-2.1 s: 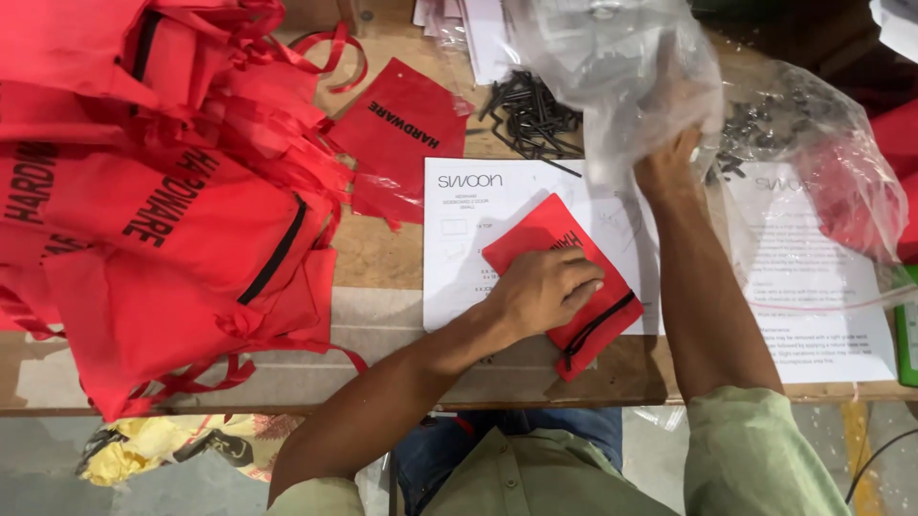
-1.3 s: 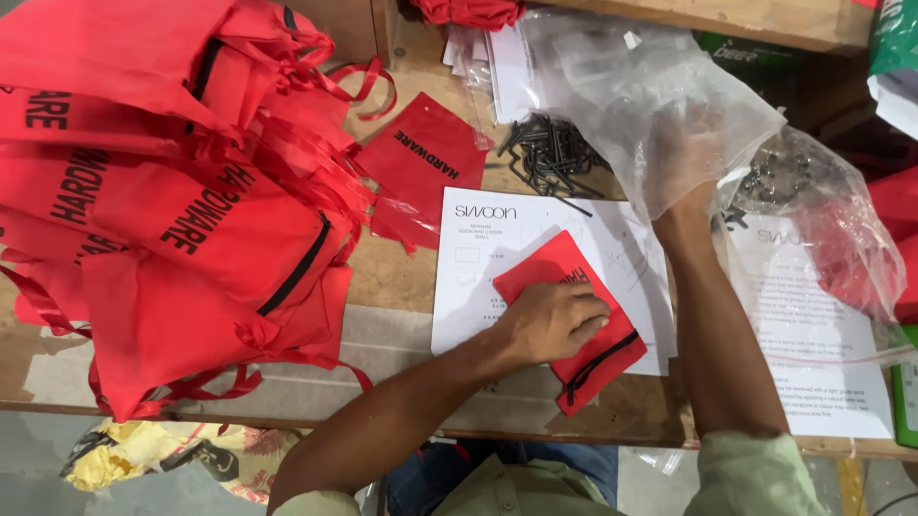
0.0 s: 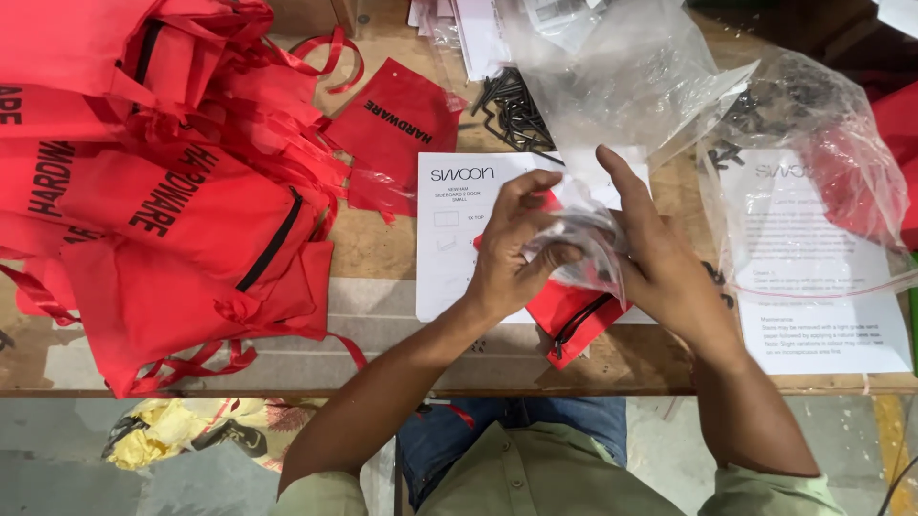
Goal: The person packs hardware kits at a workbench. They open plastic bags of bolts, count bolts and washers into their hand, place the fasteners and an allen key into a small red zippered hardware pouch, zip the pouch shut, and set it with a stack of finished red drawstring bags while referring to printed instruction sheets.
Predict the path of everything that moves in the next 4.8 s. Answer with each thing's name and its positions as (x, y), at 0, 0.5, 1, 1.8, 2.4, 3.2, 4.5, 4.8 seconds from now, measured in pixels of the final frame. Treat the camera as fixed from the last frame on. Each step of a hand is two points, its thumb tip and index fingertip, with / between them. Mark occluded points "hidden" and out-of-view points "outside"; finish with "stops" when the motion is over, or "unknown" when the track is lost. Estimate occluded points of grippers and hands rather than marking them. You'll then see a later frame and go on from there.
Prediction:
small red zippered hardware pouch: (562, 298) (562, 298) (562, 298) (562, 298) (571, 274) (560, 273) (553, 244) (581, 254)
small clear packet of hardware: (581, 251) (596, 215) (605, 237) (687, 275) (629, 364) (622, 341) (615, 315) (624, 312)
left hand: (586, 254)/(568, 218) (572, 240)/(544, 176) (576, 246)/(572, 215) (592, 259)/(588, 226) (584, 324)/(598, 304) (583, 330)/(593, 310) (589, 285)/(598, 263) (596, 318)/(591, 280)
right hand: (612, 251)/(619, 147) (626, 215)/(631, 188) (622, 259)/(615, 236) (683, 283)/(672, 266) (643, 363)/(636, 368) (619, 342)/(601, 321) (620, 320)/(608, 293) (625, 303)/(619, 267)

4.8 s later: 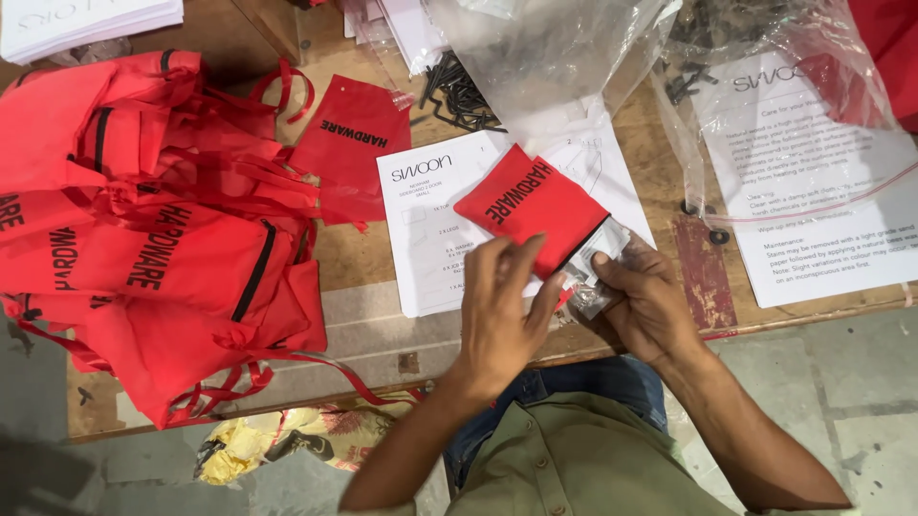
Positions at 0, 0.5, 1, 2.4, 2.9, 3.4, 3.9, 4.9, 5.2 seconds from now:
small red zippered hardware pouch: (532, 218) (522, 221) (522, 229) (526, 225) (521, 261) (543, 265) (571, 264) stops
assembly instruction sheet: (512, 204) (512, 204) (512, 204) (512, 204) (512, 204) (495, 198) (477, 195) (501, 132) (498, 123)
left hand: (564, 277)/(549, 242) (567, 300)/(543, 250) (568, 305)/(551, 246) (520, 290)/(514, 269) (402, 178)/(377, 137) (398, 168)/(374, 130) (386, 155)/(397, 141) (424, 174)/(371, 124) (449, 309)/(393, 151)
right hand: (596, 256)/(587, 221) (587, 254)/(577, 230) (577, 257)/(581, 256) (585, 247)/(574, 205) (587, 275)/(557, 260) (595, 268)/(565, 249) (437, 196)/(445, 143) (499, 93)/(475, 110) (517, 63)/(505, 66)

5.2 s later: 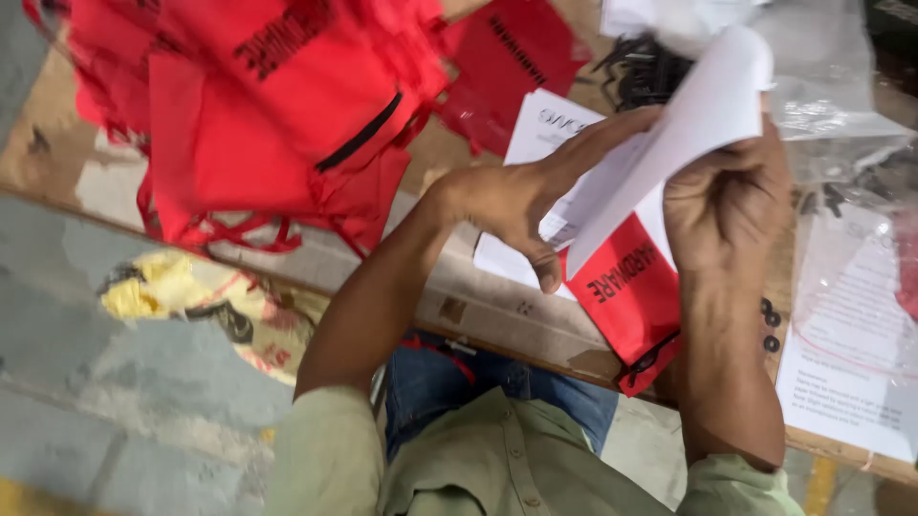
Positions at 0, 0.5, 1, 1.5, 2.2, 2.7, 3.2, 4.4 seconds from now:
assembly instruction sheet: (674, 143) (512, 28) (624, 104) (635, 123) stops
printed care instruction sheet: (856, 330) (856, 330) (856, 330) (856, 330) (863, 343) (850, 340) (860, 344) (912, 358)
left hand: (551, 296)/(639, 117) (484, 97)/(486, 109) (581, 116)/(585, 118) (598, 123)/(600, 126) (598, 132)/(589, 148) (602, 132)/(600, 135) (605, 136)/(592, 155) (609, 130)/(602, 137)
right hand: (762, 103)/(750, 100) (701, 223)/(661, 239) (842, 430)/(873, 419) (883, 414)/outside (909, 426)/outside (891, 426)/outside (906, 429)/outside outside

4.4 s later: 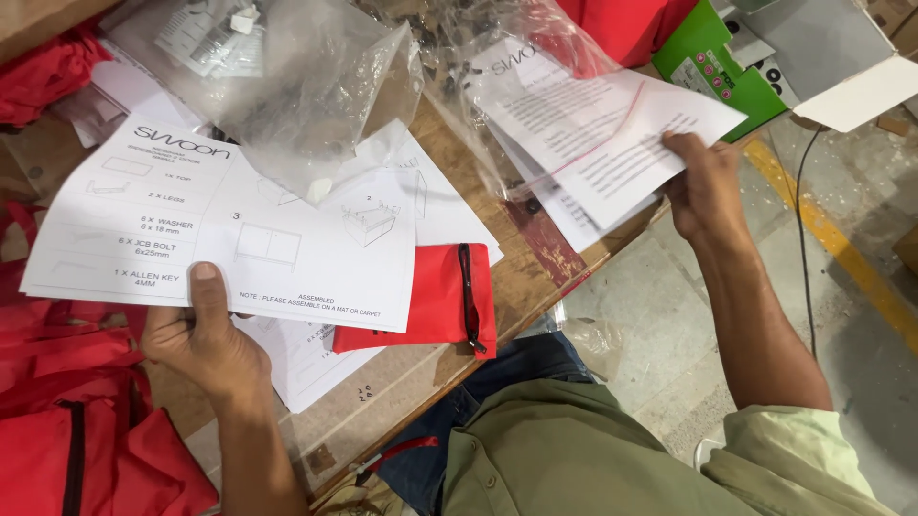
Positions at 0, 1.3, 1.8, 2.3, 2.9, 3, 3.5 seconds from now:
assembly instruction sheet: (229, 226) (224, 288) (181, 318) (218, 329) (213, 342) stops
printed care instruction sheet: (602, 129) hidden (314, 221) hidden hidden hidden hidden
left hand: (205, 266)/(217, 268) (133, 300)/(118, 285) (88, 294)/(101, 283) (88, 287)/(126, 264) (108, 283)/(132, 266) (114, 282)/(131, 268) (105, 285)/(122, 272)

